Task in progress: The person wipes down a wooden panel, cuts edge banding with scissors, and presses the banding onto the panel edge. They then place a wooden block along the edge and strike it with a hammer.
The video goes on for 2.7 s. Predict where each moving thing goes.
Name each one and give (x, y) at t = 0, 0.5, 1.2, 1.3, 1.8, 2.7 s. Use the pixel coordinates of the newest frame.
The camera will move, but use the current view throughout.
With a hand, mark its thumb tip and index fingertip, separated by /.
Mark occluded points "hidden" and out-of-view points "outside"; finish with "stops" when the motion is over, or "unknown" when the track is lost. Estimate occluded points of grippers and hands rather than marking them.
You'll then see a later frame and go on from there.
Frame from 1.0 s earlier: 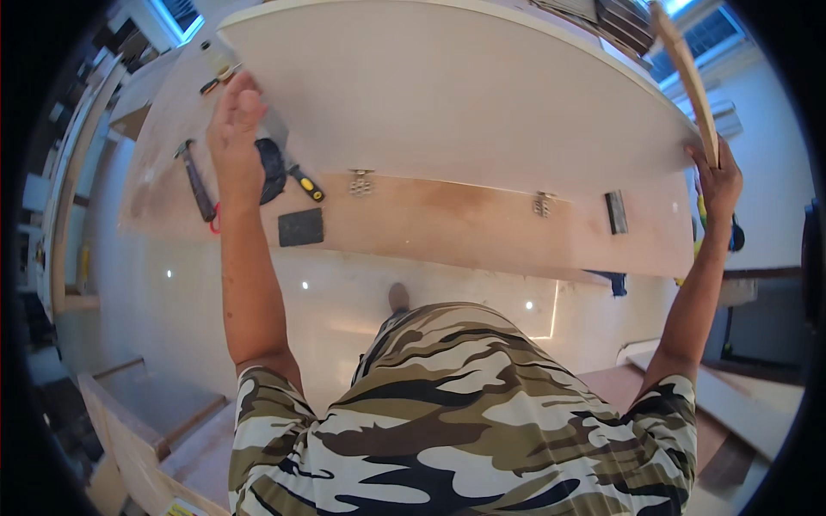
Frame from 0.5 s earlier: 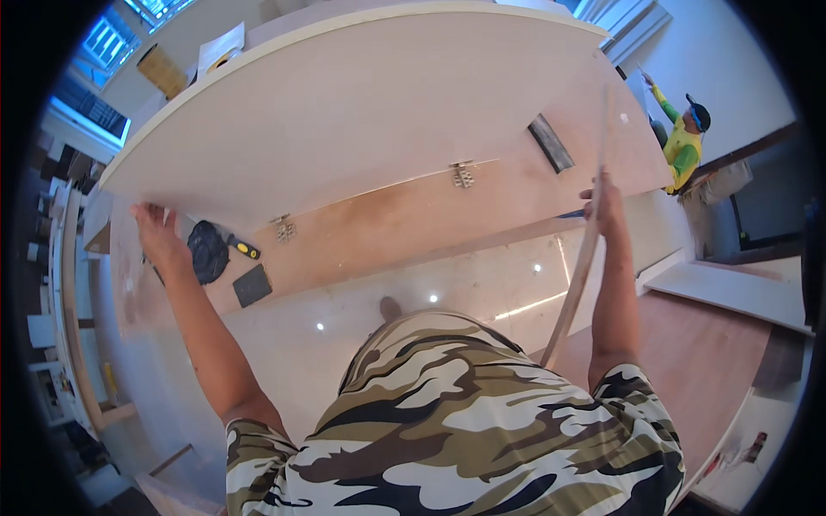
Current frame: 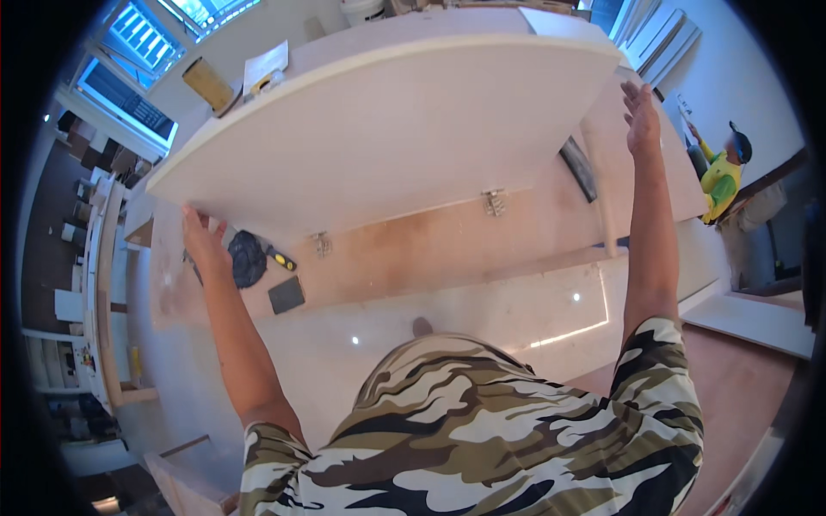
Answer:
large white-framed wooden panel: (387, 135) (403, 158) (433, 287) (435, 282) (404, 130) (412, 142)
left hand: (185, 205)/(195, 198) (199, 234)/(224, 223) (257, 298)/(272, 307) (256, 295)/(271, 303) (175, 217)/(194, 203) (163, 170)/(187, 145)
right hand: (641, 93)/(623, 91) (640, 129)/(601, 128) (568, 203)/(568, 221) (570, 200)/(569, 218) (660, 100)/(631, 92) (647, 77)/(617, 65)

